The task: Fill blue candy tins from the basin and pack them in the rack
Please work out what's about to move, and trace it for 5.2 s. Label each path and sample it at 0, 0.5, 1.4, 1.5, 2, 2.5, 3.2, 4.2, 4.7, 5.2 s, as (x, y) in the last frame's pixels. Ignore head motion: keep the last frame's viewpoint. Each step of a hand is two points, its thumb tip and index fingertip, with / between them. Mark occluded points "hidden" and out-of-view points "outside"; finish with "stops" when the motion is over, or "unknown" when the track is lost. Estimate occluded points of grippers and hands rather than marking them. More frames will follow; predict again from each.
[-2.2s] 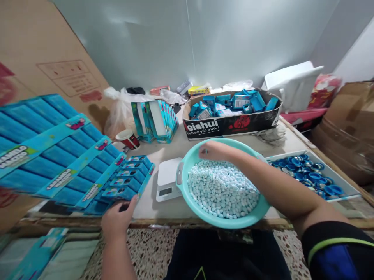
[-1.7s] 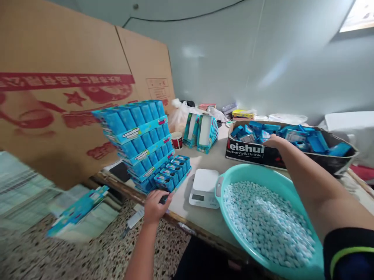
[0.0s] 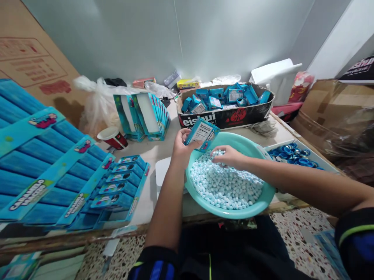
blue candy tin: (202, 135) (205, 142) (203, 152) (203, 154) (211, 166) (215, 161) (211, 158) stops
handful of pale blue candies: (218, 155) (228, 131) (226, 133) (226, 133) (225, 135) (221, 138) (218, 139) (218, 144) (219, 144) hidden
left hand: (203, 143)/(191, 130) (209, 152)/(201, 135) (209, 161)/(207, 130) (214, 164)/(207, 131) (217, 165)/(211, 150) (220, 166)/(217, 147) (216, 162)/(215, 150) (218, 158)/(212, 150) (216, 157)/(210, 148) (215, 156)/(211, 150)
right hand: (211, 163)/(211, 158) (219, 135)/(219, 130) (222, 121)/(224, 121) (223, 121)/(226, 121) (220, 123)/(222, 123) (217, 125)/(219, 125) (215, 129)/(218, 130) (220, 119)/(219, 132) (216, 117)/(216, 132) (214, 118)/(213, 136)

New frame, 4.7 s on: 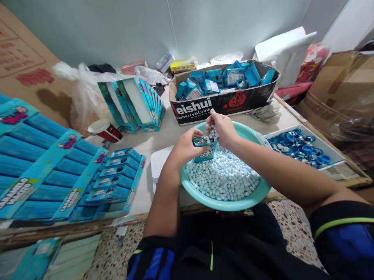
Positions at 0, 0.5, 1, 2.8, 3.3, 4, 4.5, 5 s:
blue candy tin: (203, 149) (204, 148) (202, 149) (191, 137) (192, 137) (191, 135) (198, 141) (203, 144)
left hand: (210, 148)/(204, 138) (209, 147)/(204, 140) (206, 145)/(207, 138) (194, 135)/(180, 137) (197, 135)/(184, 135) (196, 135)/(185, 131) (201, 142)/(194, 134) (206, 148)/(205, 138)
right hand: (208, 104)/(209, 121) (206, 104)/(206, 125) (206, 103)/(201, 125) unknown

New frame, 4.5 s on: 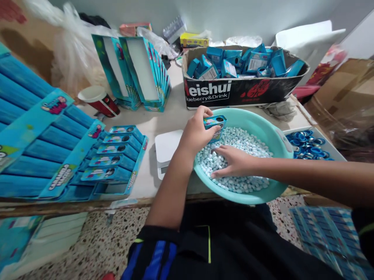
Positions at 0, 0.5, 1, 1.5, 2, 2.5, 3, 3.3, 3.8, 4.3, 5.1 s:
blue candy tin: (214, 127) (219, 131) (221, 132) (224, 136) (222, 137) (219, 136) (219, 138) (219, 137) (220, 127) (162, 136) (168, 140)
handful of pale blue candies: hidden (215, 155) (244, 133) (234, 126) (235, 126) (228, 127) hidden hidden hidden hidden hidden
left hand: (218, 128)/(212, 118) (222, 135)/(221, 125) (225, 139)/(225, 126) (229, 144)/(231, 133) (227, 143)/(225, 136) (225, 137)/(225, 127) (225, 137)/(226, 132) (224, 137)/(222, 132) (222, 129)/(215, 116) (164, 133)/(148, 121) (131, 130)/(139, 132)
right hand: (211, 177)/(211, 156) (210, 168)/(207, 157) (231, 134)/(236, 130) (231, 110)/(236, 112) (238, 103)/(228, 111) (227, 115)/(224, 124) (227, 127)/(228, 132) (227, 129)/(226, 130) (231, 99)/(218, 113) (201, 152)/(205, 143) (217, 143)/(215, 145)

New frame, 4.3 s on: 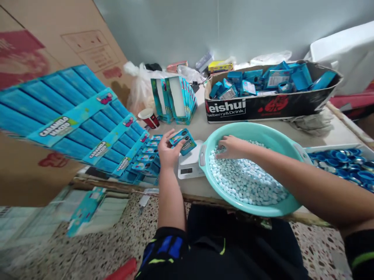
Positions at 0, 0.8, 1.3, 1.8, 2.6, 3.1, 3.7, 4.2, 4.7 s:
blue candy tin: (183, 142) (188, 145) (188, 145) (188, 145) (127, 185) (136, 184) (140, 177) (141, 178) (139, 182)
left hand: (184, 139)/(175, 130) (163, 136)/(168, 138) (168, 135)/(172, 138) (193, 142)/(186, 134) (137, 175)/(122, 173) (130, 180)/(121, 173) (123, 177)/(132, 170) (156, 175)/(136, 174) (152, 177)/(130, 179)
right hand: (214, 158)/(219, 151) (229, 151)/(227, 152) (229, 151)/(227, 152) (228, 152)/(228, 151) (227, 156)/(226, 153) (231, 154)/(226, 152) (227, 153)/(227, 154) (228, 154)/(227, 153) (235, 152)/(229, 155)

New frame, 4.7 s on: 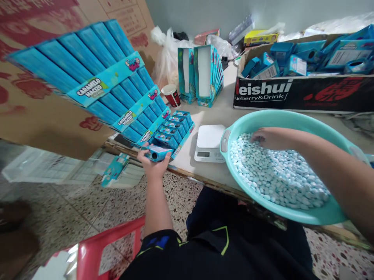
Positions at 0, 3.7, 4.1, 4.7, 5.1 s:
bunch of blue round caps: hidden outside outside (214, 156) (221, 145)
blue round cap: hidden hidden hidden (210, 158) (148, 157)
left hand: (169, 153)/(149, 150) (202, 145)/(184, 138) (210, 151)/(204, 148) (215, 157)/(217, 149) (156, 154)/(157, 155)
right hand: (259, 143)/(250, 144) outside outside (213, 159)/(220, 162) (219, 151)/(223, 152)

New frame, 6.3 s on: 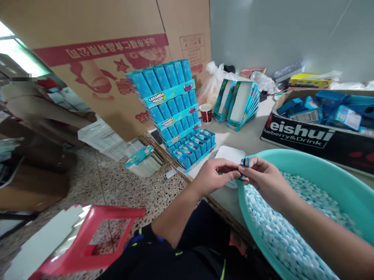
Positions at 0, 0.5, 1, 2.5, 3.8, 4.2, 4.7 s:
bunch of blue round caps: (245, 163) (248, 160) (244, 160) (229, 167) (231, 166) (231, 171) hidden
blue round cap: (241, 176) (188, 155) hidden hidden hidden hidden hidden
left hand: (244, 175)/(244, 169) (194, 154)/(193, 154) (195, 156)/(191, 151) (198, 145)/(198, 146) (201, 153)/(197, 146) (225, 176)/(226, 175) (205, 144)/(207, 144)
right hand: (238, 167)/(248, 169) (237, 163)/(249, 165) (232, 167)/(245, 166) (227, 173)/(228, 174) (231, 173)/(230, 174) (232, 175)/(231, 173) (229, 174)/(226, 166)

